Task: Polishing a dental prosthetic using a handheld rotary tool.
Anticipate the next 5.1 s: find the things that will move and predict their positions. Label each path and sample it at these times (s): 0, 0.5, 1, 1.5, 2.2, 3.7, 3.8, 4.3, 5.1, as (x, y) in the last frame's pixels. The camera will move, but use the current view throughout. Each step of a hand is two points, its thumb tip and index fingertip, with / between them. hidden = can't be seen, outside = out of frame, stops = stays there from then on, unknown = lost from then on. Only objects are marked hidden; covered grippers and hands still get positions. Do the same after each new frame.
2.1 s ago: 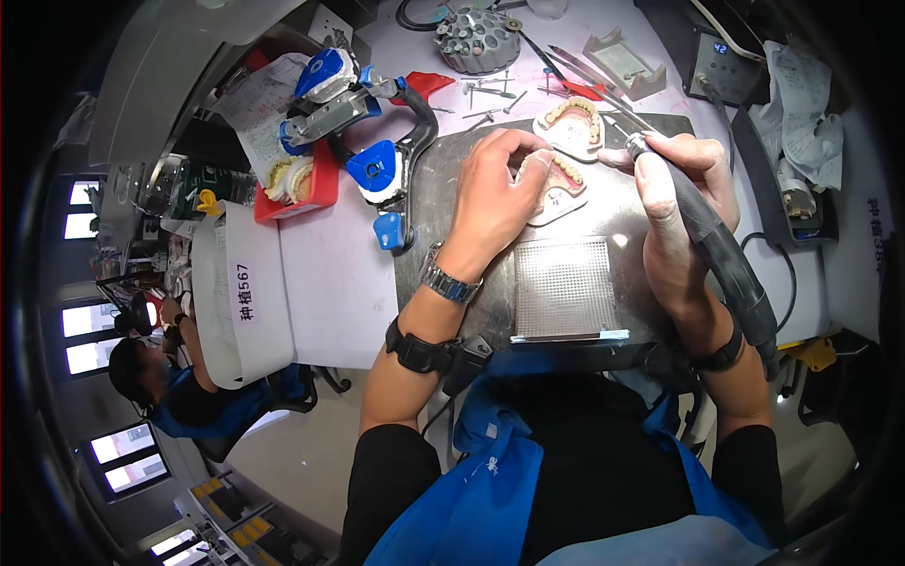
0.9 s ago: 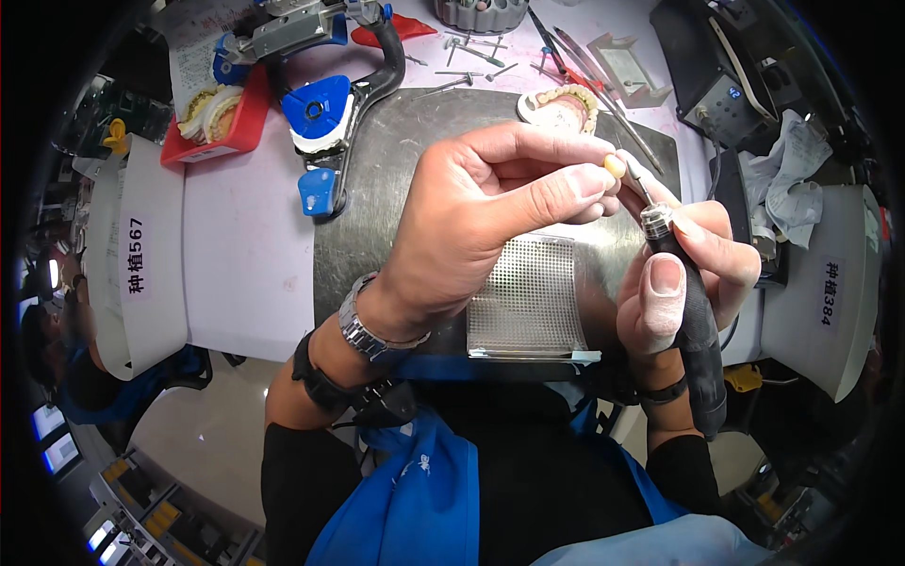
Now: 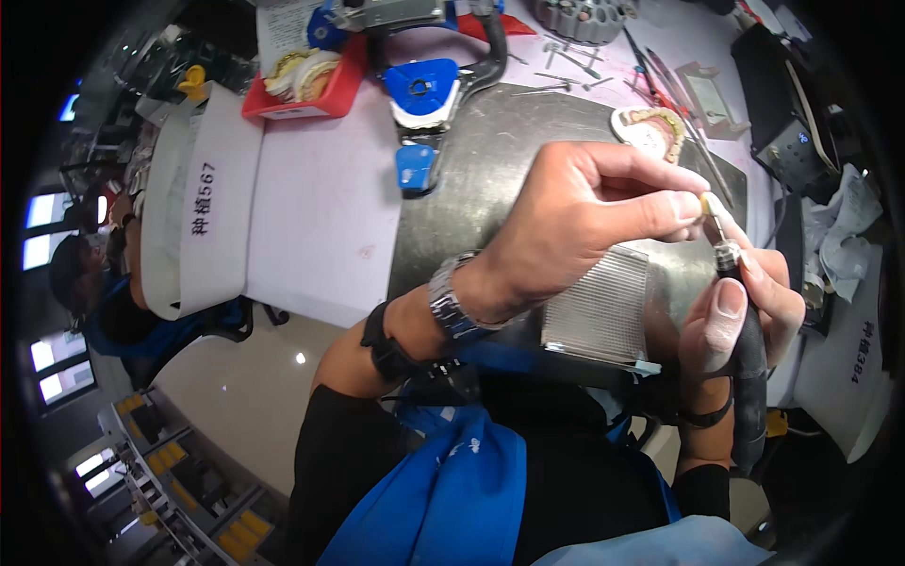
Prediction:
left hand: (681, 209)/(694, 190) (693, 207)/(691, 187) (670, 203)/(671, 182) (675, 208)/(674, 185) (679, 214)/(678, 189) stops
right hand: (726, 295)/(754, 266) (733, 278)/(753, 257) (700, 277)/(737, 263) (702, 280)/(736, 262) (710, 283)/(751, 264) (710, 288)/(751, 265) (710, 286)/(750, 264) (707, 296)/(749, 272) (718, 315)/(750, 276)

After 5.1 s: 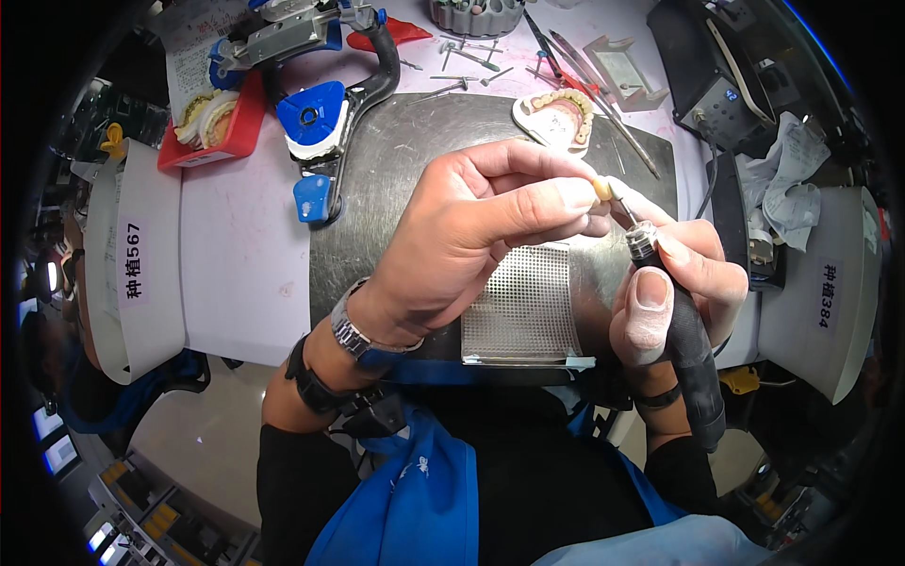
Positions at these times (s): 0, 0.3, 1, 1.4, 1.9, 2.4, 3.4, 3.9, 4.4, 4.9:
black rotary handpiece: (686, 328) (683, 333) (688, 329) (690, 328) (694, 329) (703, 318) (680, 324) (682, 325) (679, 325) (687, 325)
left hand: (562, 188)/(581, 173) (569, 199)/(584, 175) (576, 209)/(585, 180) (581, 210)/(580, 179) (580, 214)/(580, 177) (581, 207)/(579, 179) (579, 201)/(579, 174) (583, 205)/(575, 183) (582, 216)/(576, 184) (582, 209)/(581, 187)
right hand: (638, 303)/(673, 252) (641, 302)/(678, 251) (649, 290)/(676, 240) (650, 291)/(675, 240) (650, 291)/(675, 240) (640, 273)/(677, 230) (635, 289)/(672, 247) (642, 285)/(673, 240) (638, 275)/(668, 238) (645, 291)/(677, 238)

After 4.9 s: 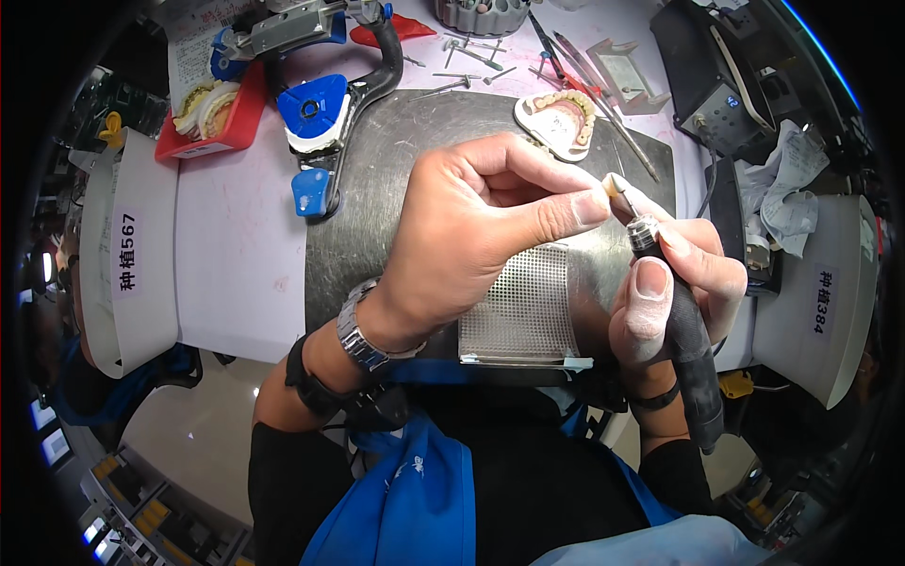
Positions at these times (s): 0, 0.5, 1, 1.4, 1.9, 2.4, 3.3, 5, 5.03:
left hand: (583, 208)/(582, 187) (580, 206)/(583, 187) (580, 204)/(585, 183) (581, 209)/(585, 184) (585, 214)/(587, 181) (591, 213)/(585, 190) (573, 210)/(580, 181) (577, 191)/(580, 156) (577, 191)/(581, 157)

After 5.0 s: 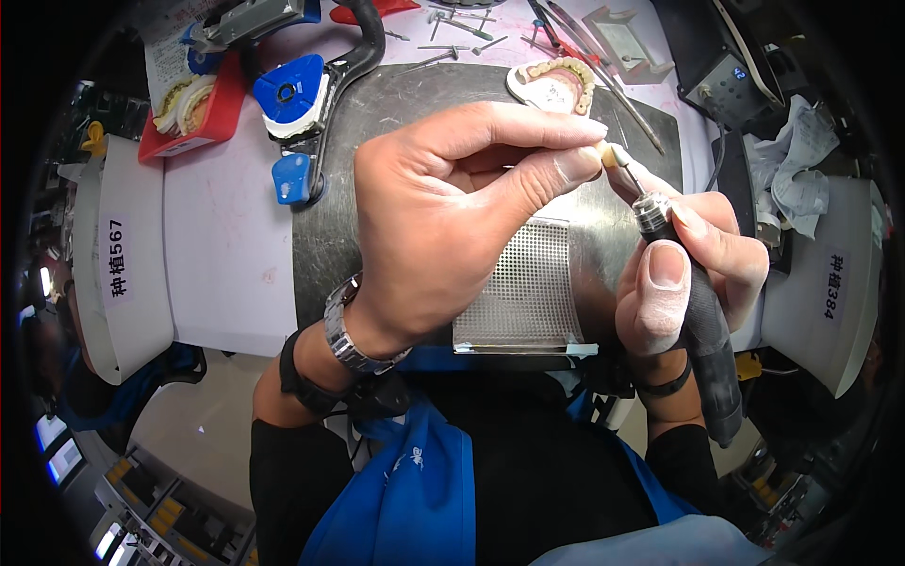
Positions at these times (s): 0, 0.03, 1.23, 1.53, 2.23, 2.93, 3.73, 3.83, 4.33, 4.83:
left hand: (576, 162)/(579, 123) (576, 162)/(580, 124) (584, 165)/(596, 131) (580, 157)/(593, 127) (581, 174)/(586, 147) (586, 181)/(582, 152) (582, 163)/(579, 137) (575, 162)/(579, 137) (578, 158)/(584, 141) (575, 163)/(575, 150)
right hand: (662, 268)/(691, 217) (664, 269)/(692, 218) (659, 280)/(704, 219) (671, 273)/(712, 215) (648, 253)/(678, 209) (653, 259)/(685, 214) (652, 267)/(689, 214) (653, 264)/(690, 215) (624, 268)/(681, 227) (624, 262)/(678, 228)

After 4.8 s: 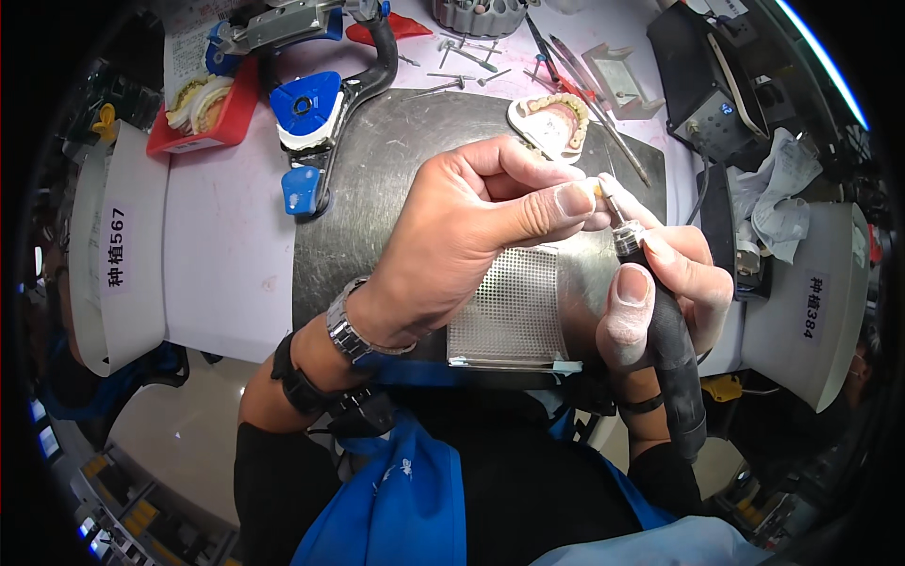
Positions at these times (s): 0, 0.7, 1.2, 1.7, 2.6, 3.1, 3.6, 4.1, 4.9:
left hand: (569, 195)/(570, 182) (575, 201)/(577, 182) (577, 209)/(573, 194) (571, 201)/(572, 180) (564, 174)/(574, 159) (577, 197)/(591, 161) (573, 201)/(583, 162) (573, 209)/(575, 183) unknown
right hand: (609, 283)/(658, 253) (618, 288)/(659, 251) (624, 288)/(655, 251) (631, 288)/(659, 246) (597, 283)/(654, 257) (629, 302)/(687, 264) (625, 279)/(684, 250) (611, 266)/(667, 247) (631, 280)/(663, 243)

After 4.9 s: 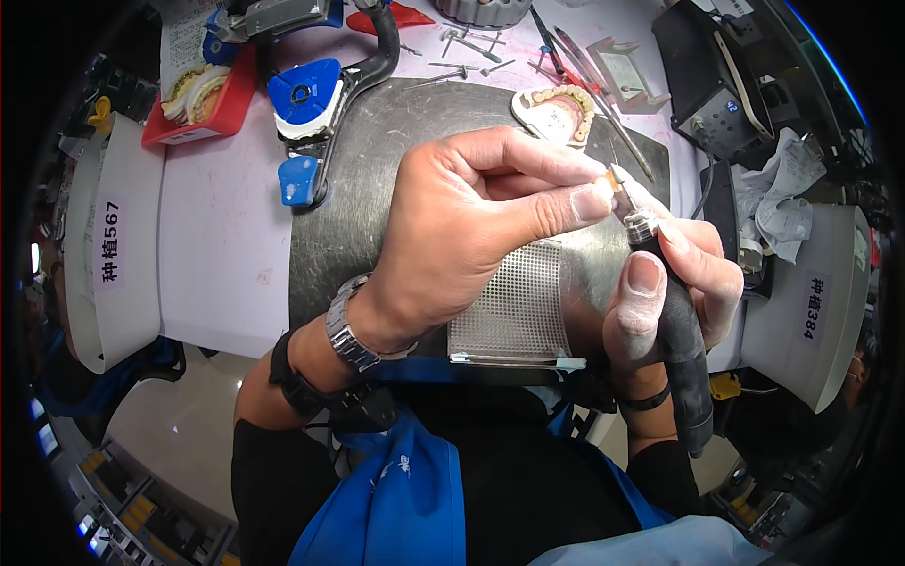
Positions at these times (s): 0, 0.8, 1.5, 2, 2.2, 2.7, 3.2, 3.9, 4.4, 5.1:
right hand: (640, 277)/(673, 239) (642, 275)/(676, 242) (643, 279)/(675, 239) (641, 284)/(670, 243) (648, 287)/(676, 250) (657, 294)/(682, 256) (644, 283)/(680, 248) (632, 274)/(676, 241) (637, 275)/(679, 244) (656, 291)/(678, 256)

